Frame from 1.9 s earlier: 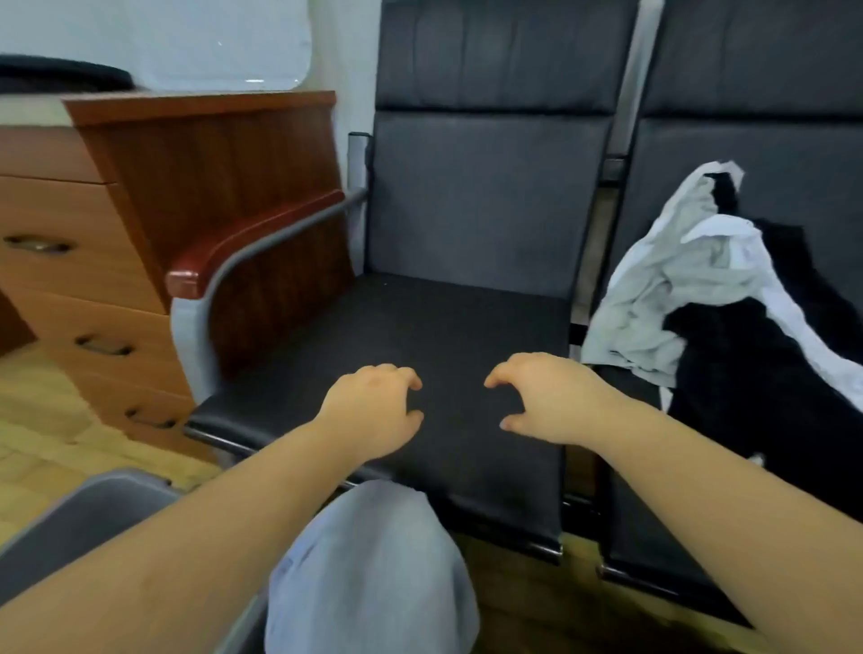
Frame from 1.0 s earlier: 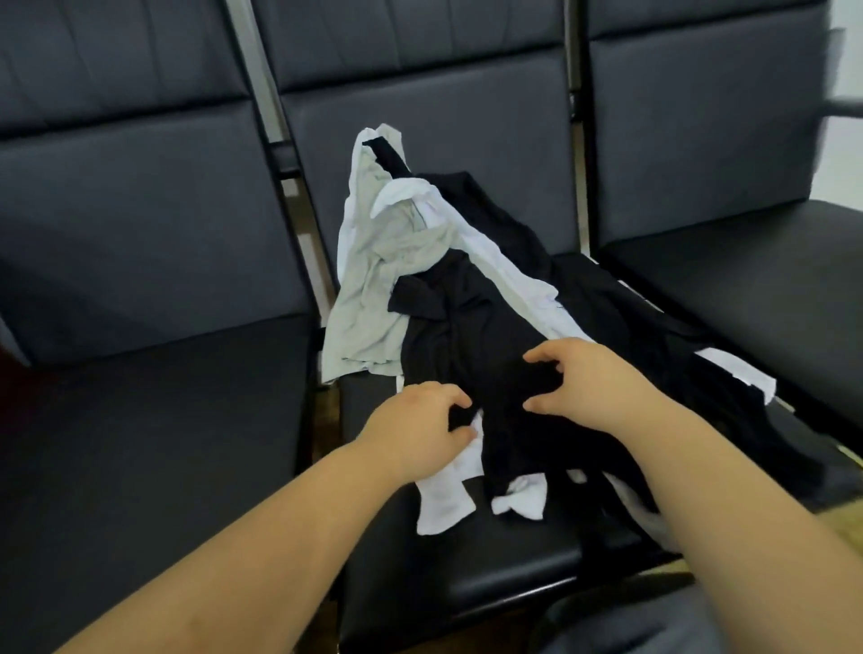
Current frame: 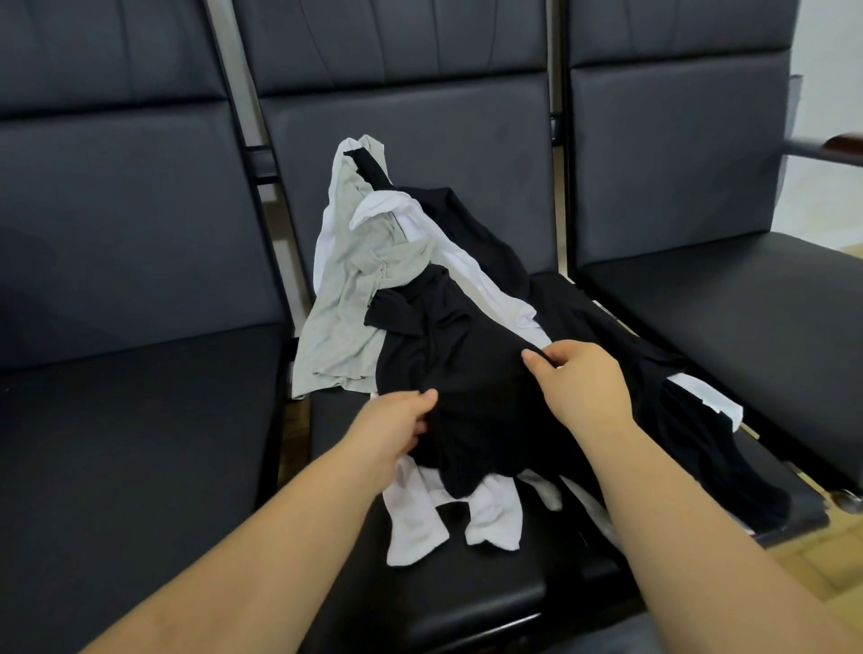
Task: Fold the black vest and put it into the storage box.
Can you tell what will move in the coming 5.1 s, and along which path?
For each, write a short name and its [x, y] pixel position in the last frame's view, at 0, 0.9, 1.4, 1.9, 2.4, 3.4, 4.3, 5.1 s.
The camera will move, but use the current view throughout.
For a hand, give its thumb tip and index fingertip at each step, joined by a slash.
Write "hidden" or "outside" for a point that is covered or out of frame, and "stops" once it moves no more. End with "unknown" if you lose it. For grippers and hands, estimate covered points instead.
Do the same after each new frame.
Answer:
black vest: [479, 384] [360, 377] [339, 425] [276, 524] [190, 551] outside outside [228, 646]
left hand: [434, 393]/[430, 393] [307, 352]/[338, 365] [260, 368]/[322, 392] [191, 483]/[264, 482] outside/[37, 533] outside outside outside/[60, 561]
right hand: [530, 346]/[545, 378] [381, 344]/[372, 368] [316, 393]/[309, 385] [261, 410]/[262, 416] [113, 534]/[103, 585] [93, 591]/[91, 618] [54, 653]/[93, 652] [138, 554]/[136, 535]

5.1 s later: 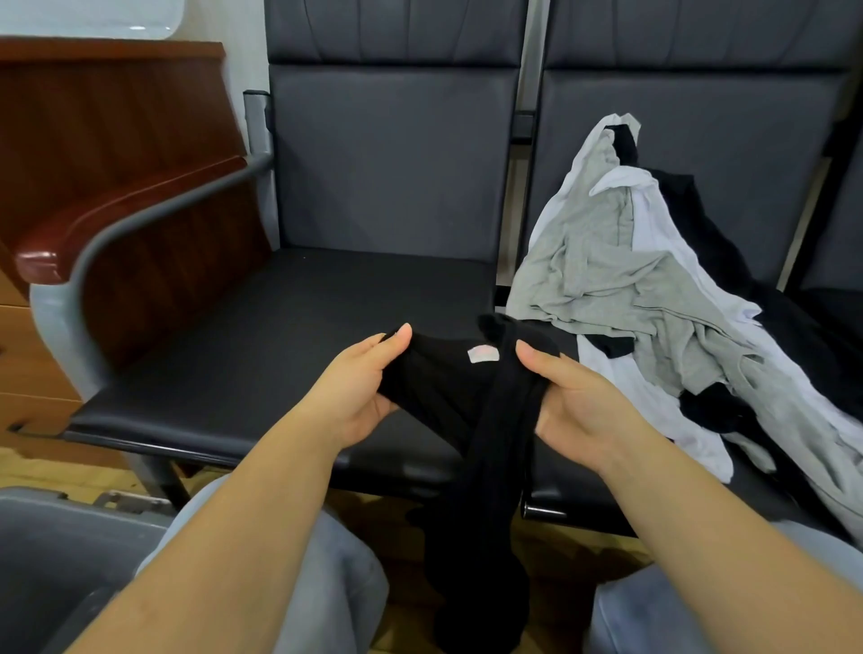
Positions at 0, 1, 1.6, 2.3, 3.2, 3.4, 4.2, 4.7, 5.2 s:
black vest: [485, 452] [504, 471] [381, 462] [399, 441] [382, 393] [383, 388] [391, 411] [388, 421] [388, 423]
left hand: [412, 331]/[429, 346] [402, 326]/[370, 365] [155, 168]/[193, 179] [269, 309]/[268, 295] [355, 306]/[336, 273] [358, 300]/[352, 267] [312, 361]/[292, 349] [279, 394]/[235, 379] [261, 383]/[241, 386]
right hand: [512, 346]/[479, 346] [608, 331]/[601, 336] [599, 196]/[571, 210] [484, 273]/[477, 248] [410, 295]/[424, 261] [414, 291]/[424, 255] [439, 336]/[451, 323] [464, 371]/[481, 346] [461, 365]/[491, 359]

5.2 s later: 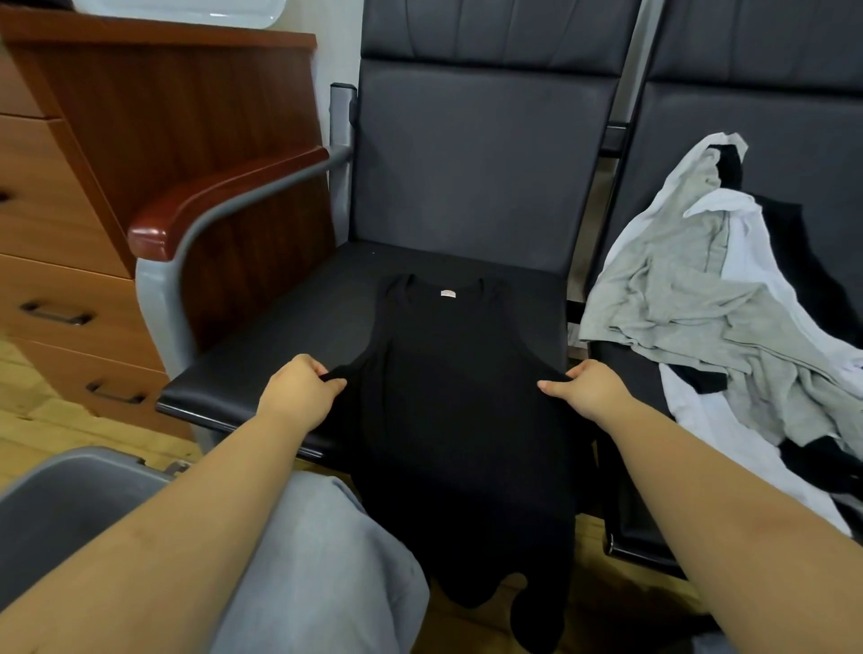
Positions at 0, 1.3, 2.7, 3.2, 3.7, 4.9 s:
black vest: [458, 432] [478, 475] [495, 456] [477, 464] [481, 500] [504, 390]
left hand: [341, 377]/[322, 378] [335, 361]/[332, 367] [452, 359]/[441, 391] [389, 355]/[393, 367] [384, 364]/[390, 372] [128, 109]/[174, 136]
right hand: [539, 382]/[567, 378] [602, 355]/[603, 383] [579, 294]/[585, 321] [519, 380]/[527, 379] [580, 458]/[557, 400] outside

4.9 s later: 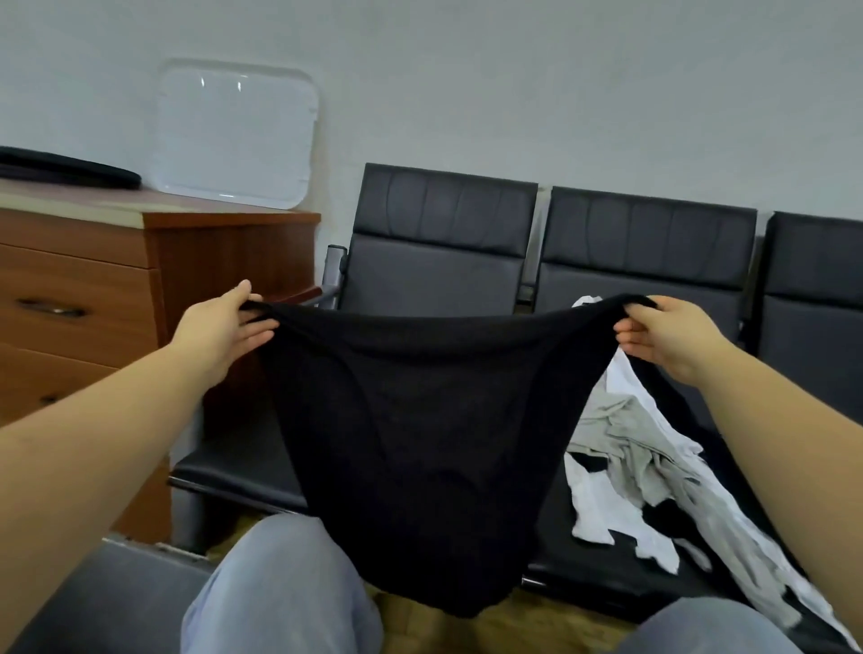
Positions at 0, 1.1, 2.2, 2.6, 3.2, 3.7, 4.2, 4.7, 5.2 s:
black vest: [438, 438] [396, 384] [380, 421] [380, 428] [385, 423] [374, 433] [392, 433] [420, 436] [430, 460]
left hand: [251, 285]/[268, 297] [238, 248]/[248, 226] [269, 391]/[271, 393] [272, 436]/[258, 439] [264, 431]/[259, 443] [255, 418]/[258, 439] [267, 385]/[266, 390] [411, 370]/[407, 373] [441, 413]/[435, 418]
right hand: [624, 304]/[618, 308] [553, 278]/[565, 261] [516, 401]/[505, 392] [494, 440]/[492, 447] [279, 457]/[290, 433] [257, 441]/[259, 435] [309, 404]/[302, 414] [468, 407]/[462, 409] [487, 452]/[491, 452]

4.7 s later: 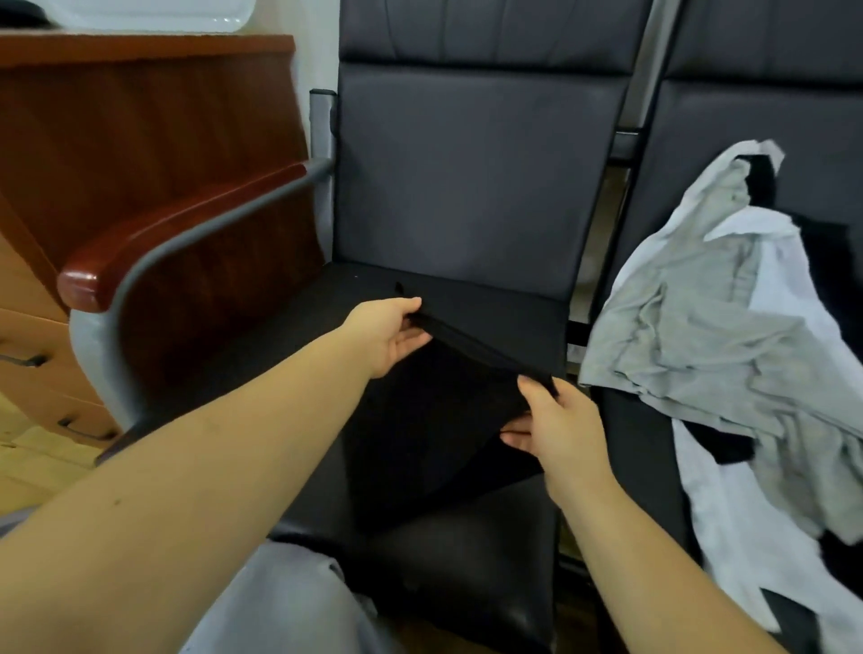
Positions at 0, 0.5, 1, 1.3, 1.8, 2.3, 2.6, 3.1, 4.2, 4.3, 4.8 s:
black vest: [438, 418] [462, 436] [449, 421] [426, 426] [442, 428] [451, 431] [458, 438] [449, 406] outside outside outside
left hand: [424, 306]/[420, 306] [476, 363]/[468, 364] [440, 404]/[419, 359] [387, 411]/[366, 374] [386, 413]/[347, 392] [392, 417]/[376, 351] [397, 424]/[396, 370] [364, 408]/[362, 326] outside outside outside
right hand: [519, 375]/[508, 380] [549, 431]/[554, 432] [471, 403]/[476, 382] [464, 410]/[488, 379] [503, 412]/[547, 391] [522, 424]/[523, 374] [536, 423]/[522, 380] [547, 373]/[530, 318] outside outside outside

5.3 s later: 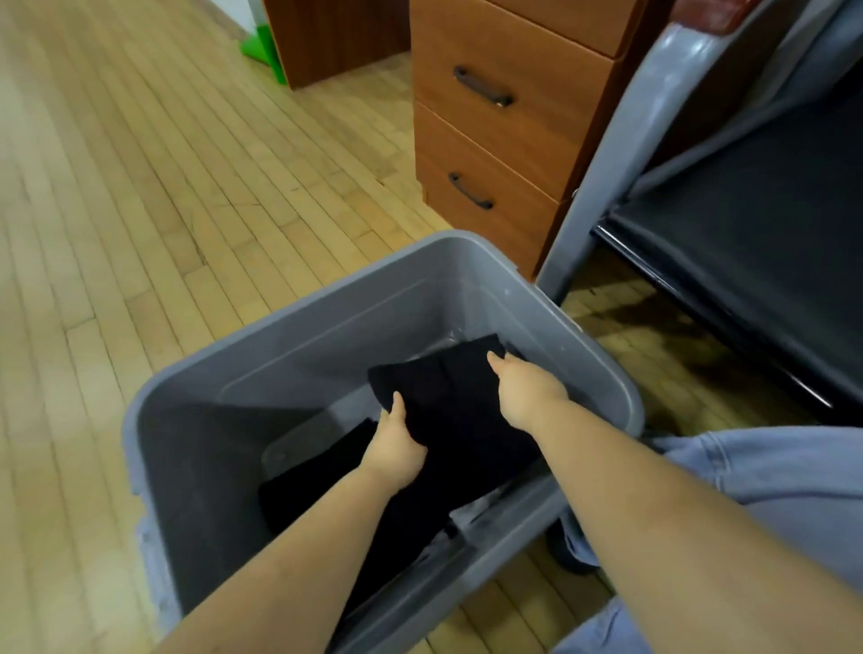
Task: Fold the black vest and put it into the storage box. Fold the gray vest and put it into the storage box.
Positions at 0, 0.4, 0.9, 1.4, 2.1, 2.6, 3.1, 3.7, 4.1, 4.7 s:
black vest: [458, 418] [476, 421] [492, 435] [544, 452] hidden hidden hidden hidden hidden hidden
left hand: [417, 443]/[388, 383] [458, 471]/[420, 414] [461, 426]/[441, 386] [617, 335]/[605, 304] outside outside outside outside unknown
right hand: [528, 397]/[491, 340] [533, 403]/[496, 356] [519, 399]/[498, 374] [686, 357]/[669, 321] outside unknown

